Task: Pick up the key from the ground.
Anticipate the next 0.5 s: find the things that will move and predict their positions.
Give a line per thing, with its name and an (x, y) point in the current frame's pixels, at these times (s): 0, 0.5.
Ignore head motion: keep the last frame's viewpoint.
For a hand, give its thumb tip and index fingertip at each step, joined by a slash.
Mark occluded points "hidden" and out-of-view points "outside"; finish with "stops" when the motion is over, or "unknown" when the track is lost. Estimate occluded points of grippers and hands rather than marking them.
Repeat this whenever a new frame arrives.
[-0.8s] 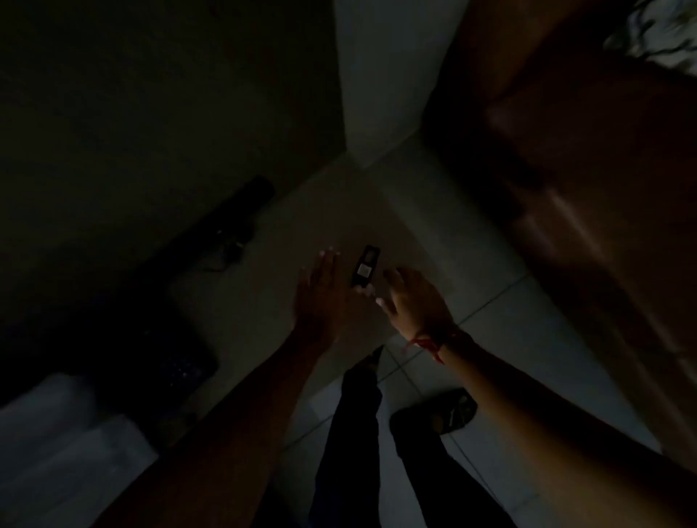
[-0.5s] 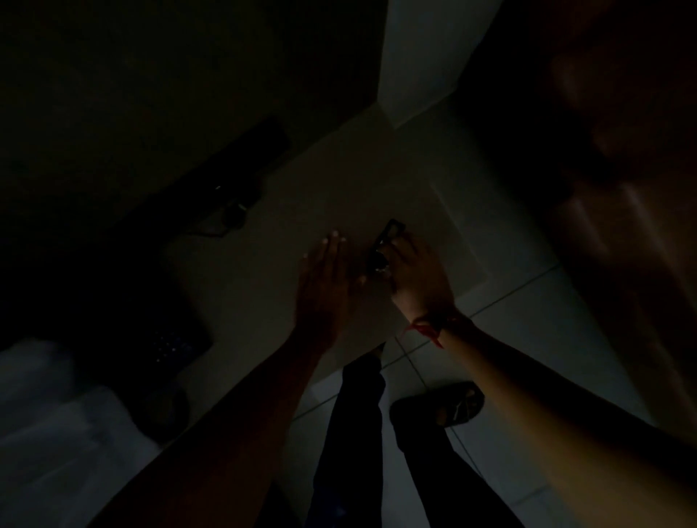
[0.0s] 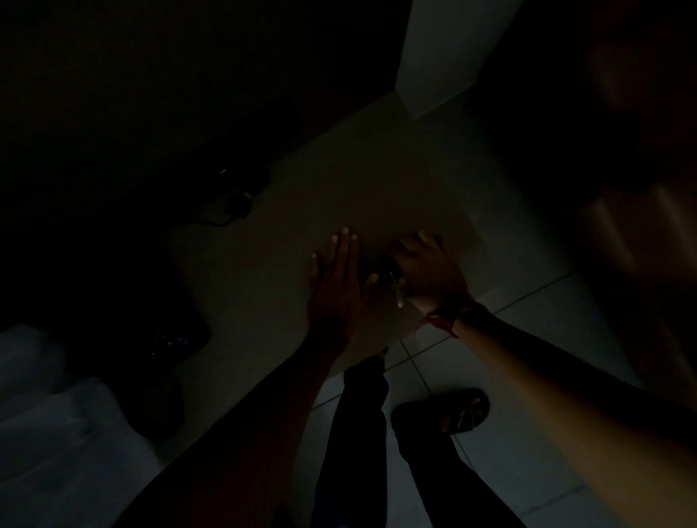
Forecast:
key with black tag keychain: (393, 277) (455, 268)
left hand: (368, 271)/(345, 238) (399, 271)/(380, 228)
right hand: (397, 282)/(394, 261) (456, 267)/(460, 264)

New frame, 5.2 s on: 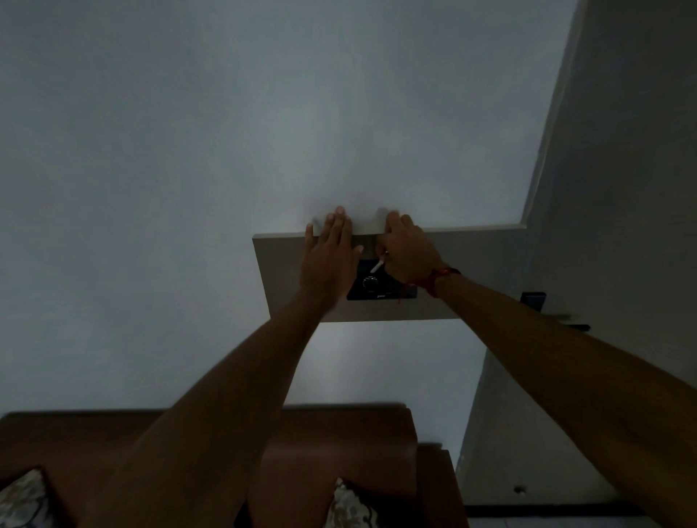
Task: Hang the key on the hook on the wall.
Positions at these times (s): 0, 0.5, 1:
right hand: (389, 258)/(388, 255) (398, 262)/(387, 258) (406, 258)/(394, 248)

